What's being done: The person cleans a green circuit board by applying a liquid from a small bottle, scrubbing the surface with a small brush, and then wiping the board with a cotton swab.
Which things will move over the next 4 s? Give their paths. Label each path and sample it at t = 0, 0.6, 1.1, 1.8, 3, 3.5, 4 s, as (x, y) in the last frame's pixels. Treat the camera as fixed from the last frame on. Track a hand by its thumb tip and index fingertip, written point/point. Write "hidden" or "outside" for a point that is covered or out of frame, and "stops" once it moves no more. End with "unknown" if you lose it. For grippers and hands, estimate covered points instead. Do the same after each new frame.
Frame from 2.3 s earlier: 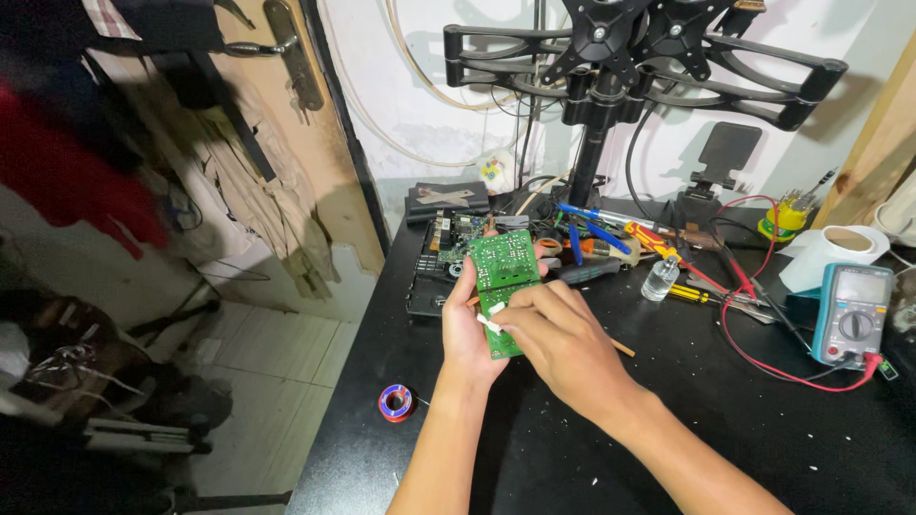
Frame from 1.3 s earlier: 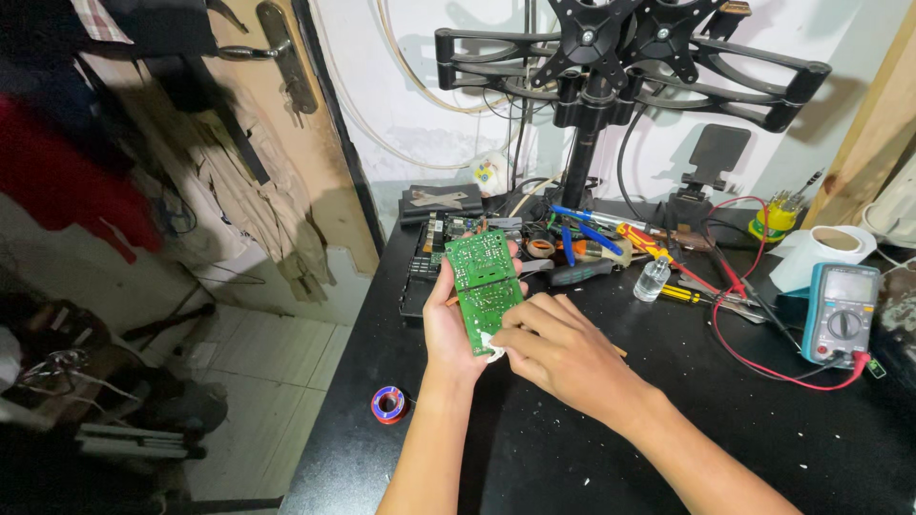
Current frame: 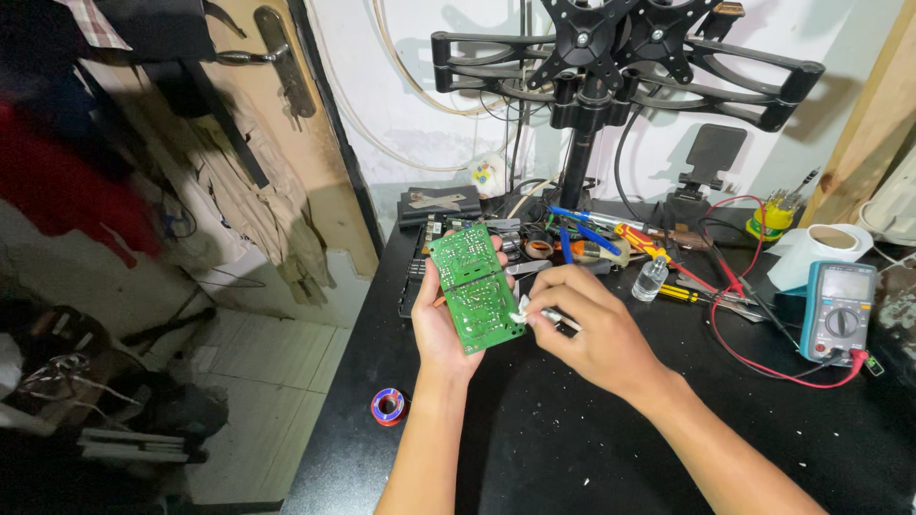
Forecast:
green circuit board: (477, 288) (478, 288) (496, 294) (519, 306) (519, 304) (507, 298) (517, 305)
small white cotton wad: (521, 312) (516, 324) (525, 300) (524, 289) (495, 319) (497, 339) (541, 274)
left hand: (427, 258)/(467, 230) (431, 258)/(466, 230) (449, 260)/(488, 228) (479, 267)/(514, 246) (482, 266)/(518, 244) (466, 263)/(503, 239) (475, 265)/(509, 240)
right hand: (533, 325)/(536, 310) (527, 332)/(531, 320) (534, 312)/(537, 298) (532, 307)/(537, 294) (513, 342)/(508, 325) (511, 353)/(513, 340) (549, 289)/(554, 278)

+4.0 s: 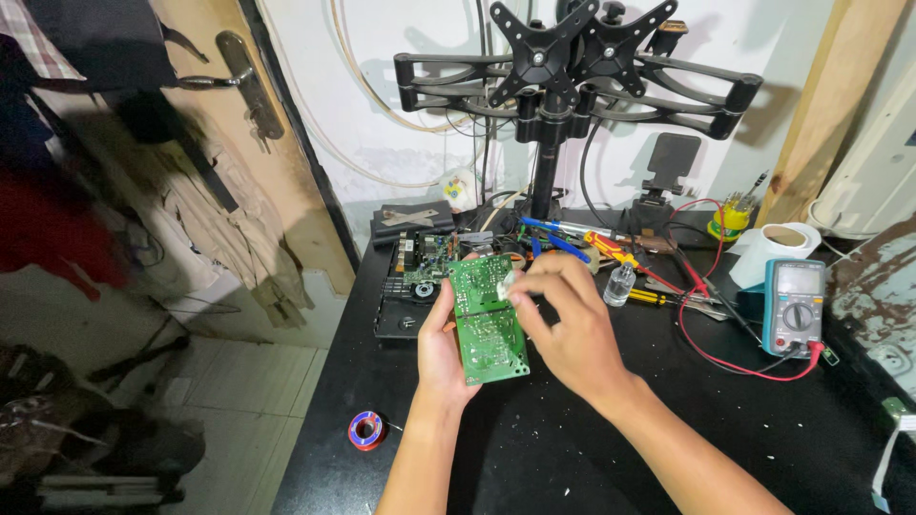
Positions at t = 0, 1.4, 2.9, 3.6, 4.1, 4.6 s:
small white cotton wad: (507, 286) (477, 265) (510, 259) (498, 300) (501, 280) (489, 290)
left hand: (445, 281)/(476, 254) (461, 282)/(512, 284) (452, 280)/(510, 267) (440, 284)/(484, 280) stops
right hand: (516, 300)/(519, 289) (495, 270)/(492, 268) (529, 241)/(529, 228) (502, 314)/(504, 296) (503, 288)/(503, 262) (499, 293)/(506, 275)

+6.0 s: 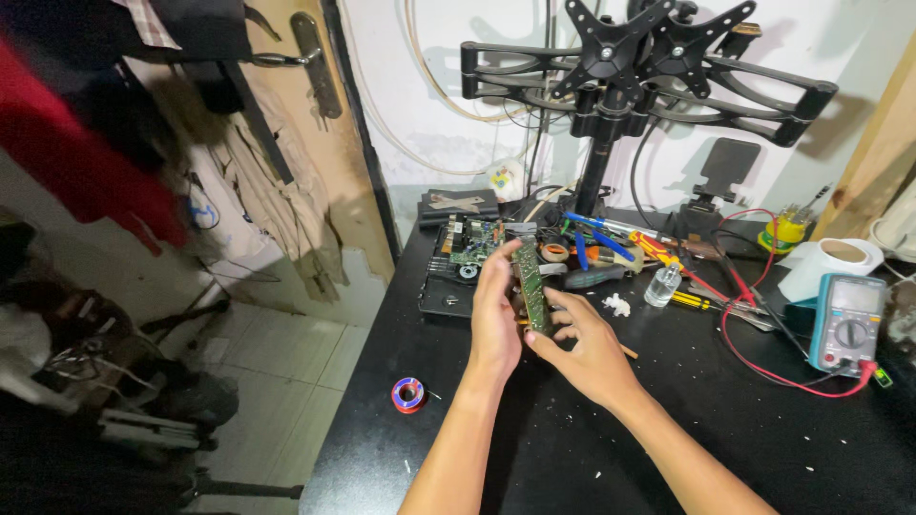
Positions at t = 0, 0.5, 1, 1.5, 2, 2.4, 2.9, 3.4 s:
green circuit board: (531, 290) (443, 321) (454, 344) (455, 350) (451, 344) (450, 344) (458, 349) (458, 349)
left hand: (498, 259)/(518, 241) (322, 281)/(348, 245) (392, 263)/(409, 248) (406, 263)/(423, 251) (362, 272)/(387, 251) (360, 273)/(386, 252) (385, 272)/(408, 253) (392, 273)/(416, 257)
right hand: (529, 339)/(543, 288) (461, 357)/(458, 311) (469, 374)/(464, 333) (469, 373)/(463, 335) (470, 377)/(466, 338) (467, 381)/(462, 336) (484, 333)/(488, 304) (493, 276)/(501, 252)

